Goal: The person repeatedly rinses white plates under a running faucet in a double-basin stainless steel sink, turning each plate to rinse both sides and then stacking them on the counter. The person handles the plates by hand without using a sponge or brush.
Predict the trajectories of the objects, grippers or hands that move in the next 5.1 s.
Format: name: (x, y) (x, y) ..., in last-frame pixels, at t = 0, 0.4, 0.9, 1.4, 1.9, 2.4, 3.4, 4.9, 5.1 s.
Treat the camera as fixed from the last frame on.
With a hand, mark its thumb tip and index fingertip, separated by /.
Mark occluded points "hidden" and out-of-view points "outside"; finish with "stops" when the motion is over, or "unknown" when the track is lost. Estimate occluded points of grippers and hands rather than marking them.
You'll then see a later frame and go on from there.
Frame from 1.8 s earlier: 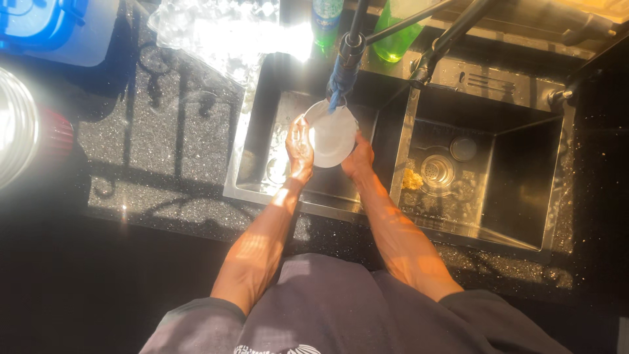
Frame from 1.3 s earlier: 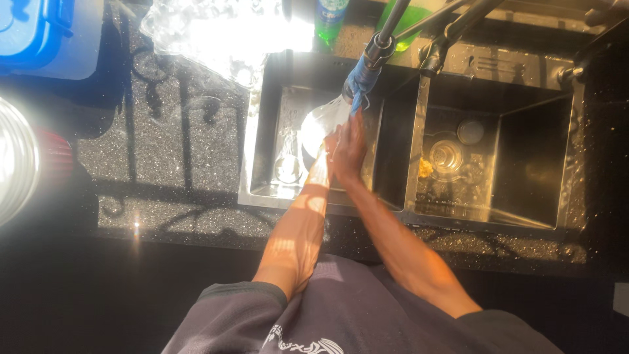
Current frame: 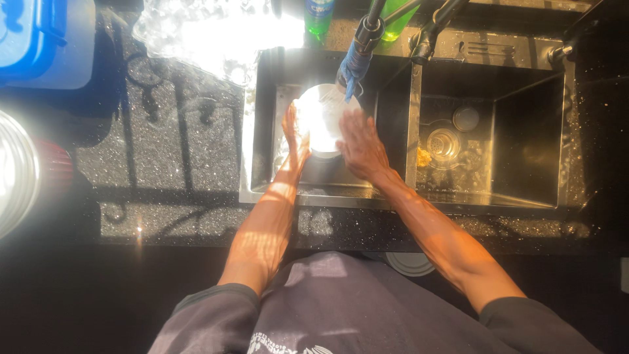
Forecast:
small white plate: (327, 118) (328, 116) (325, 115) (351, 138) (353, 160) (357, 168) (125, 197) outside outside
left hand: (306, 110)/(305, 104) (308, 105)/(310, 102) (311, 113)/(310, 107) (349, 136)/(345, 133) (305, 145)/(309, 140) (301, 163)/(296, 155) (75, 206)/(81, 192) outside (226, 161)/(226, 153)
right hand: (337, 143)/(341, 117) (331, 150)/(328, 135) (358, 119)/(348, 111) (368, 107)/(363, 94) (367, 164)/(364, 162) (370, 173)/(368, 169) (139, 206)/(143, 175) (138, 169)/(132, 158) (282, 152)/(285, 141)

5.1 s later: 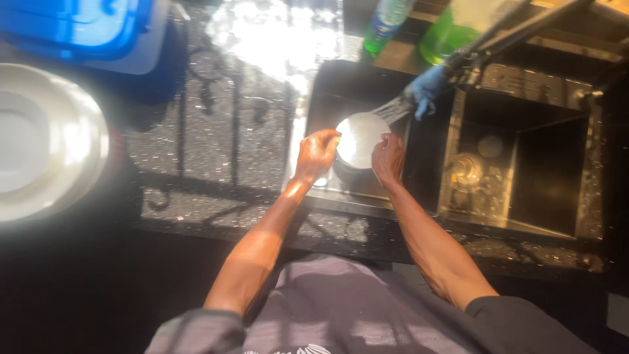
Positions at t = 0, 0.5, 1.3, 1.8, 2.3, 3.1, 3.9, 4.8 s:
small white plate: (362, 140) (366, 144) (382, 136) (394, 138) (382, 132) (389, 136) (377, 127) (381, 129)
left hand: (334, 141)/(333, 134) (345, 133)/(341, 123) (355, 125)/(358, 121) (358, 124)/(363, 120) (356, 117)/(358, 113) (376, 134)/(380, 133) (355, 118)/(355, 111) (361, 117)/(364, 115)
right hand: (375, 144)/(380, 135) (388, 149)/(397, 146) (372, 152)/(375, 126) (378, 138)/(383, 118) (413, 137)/(406, 132) (412, 119)/(389, 114) (379, 154)/(381, 132) (374, 160)/(377, 138)

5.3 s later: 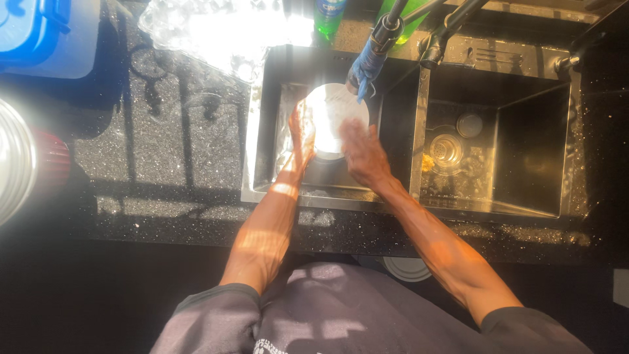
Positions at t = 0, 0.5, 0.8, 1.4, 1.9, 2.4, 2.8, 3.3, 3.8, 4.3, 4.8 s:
small white plate: (334, 118) (326, 112) (335, 115) (345, 132) (336, 149) (339, 154) (343, 148) (235, 94) outside outside outside
left hand: (311, 106)/(312, 100) (301, 100)/(305, 95) (310, 105)/(307, 98) (336, 127)/(336, 125) (285, 132)/(290, 130) (268, 148)/(267, 141) (279, 159)/(276, 145) (116, 154)/(118, 135) outside outside outside
right hand: (340, 145)/(340, 123) (355, 136)/(351, 127) (361, 111)/(350, 103) (374, 97)/(352, 93) (352, 158)/(348, 145) (345, 163)/(344, 152) (346, 170)/(351, 157) (184, 155)/(184, 135) outside outside outside

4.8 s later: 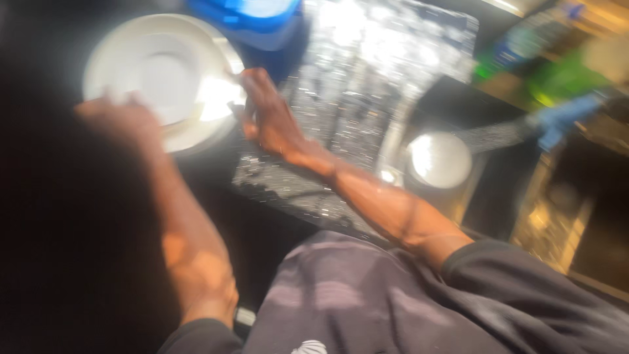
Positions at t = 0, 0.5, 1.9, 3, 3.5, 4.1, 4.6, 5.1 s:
small white plate: (439, 160) (439, 160) (476, 165) (481, 169) (480, 167) (497, 171) (486, 163) (486, 166)
left hand: (119, 97)/(92, 89) (429, 153)/(430, 149) (451, 151)/(458, 149) (474, 169)/(478, 172) (472, 165)/(472, 164) (463, 149)/(464, 143) stops
right hand: (238, 108)/(237, 75) (477, 187)/(487, 182) (481, 179)/(486, 160) (512, 159)/(515, 152) (514, 166)/(493, 159) (489, 178)/(496, 158) (488, 184)/(492, 164) (500, 180)/(506, 161)

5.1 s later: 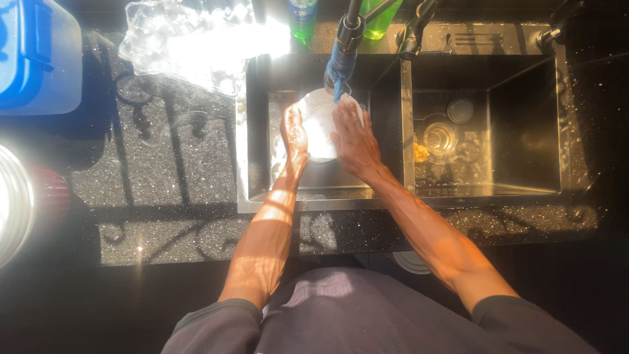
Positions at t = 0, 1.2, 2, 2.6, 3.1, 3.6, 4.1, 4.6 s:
small white plate: (327, 122) (316, 114) (356, 128) (325, 155) outside outside outside outside
left hand: (299, 111)/(303, 106) (302, 118)/(306, 113) (294, 143)/(287, 125) (286, 148)/(290, 146) outside outside outside outside
right hand: (332, 140)/(331, 116) (339, 131)/(334, 119) (371, 133)/(373, 121) (347, 152)/(341, 143) (77, 156)/(63, 145) outside outside (146, 157)/(135, 144)

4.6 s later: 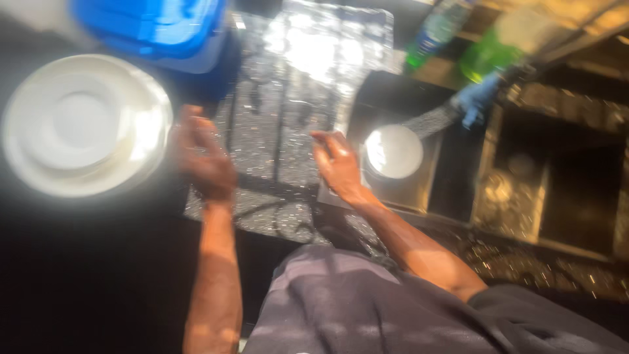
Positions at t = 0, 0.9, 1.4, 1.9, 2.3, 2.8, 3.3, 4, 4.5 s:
small white plate: (394, 151) (412, 164) (415, 157) (416, 158) (422, 159) (423, 157) (426, 147) stops
faucet lever handle: (585, 124) (585, 124) (585, 124) (588, 118) (599, 111) stops
left hand: (205, 127)/(197, 115) (391, 153)/(385, 154) (391, 138)/(395, 143) (396, 140)/(399, 141) (403, 141)/(406, 141) (404, 141)/(407, 141) (402, 134)/(406, 134) (402, 133)/(407, 132) (406, 129)/(407, 126)
right hand: (320, 148)/(316, 135) (428, 179)/(440, 175) (527, 141)/(522, 144) (572, 122)/(570, 122) (581, 114)/(575, 115) (579, 121)/(584, 122) (425, 165)/(433, 147) (430, 161)/(437, 143) (464, 162)/(463, 155)

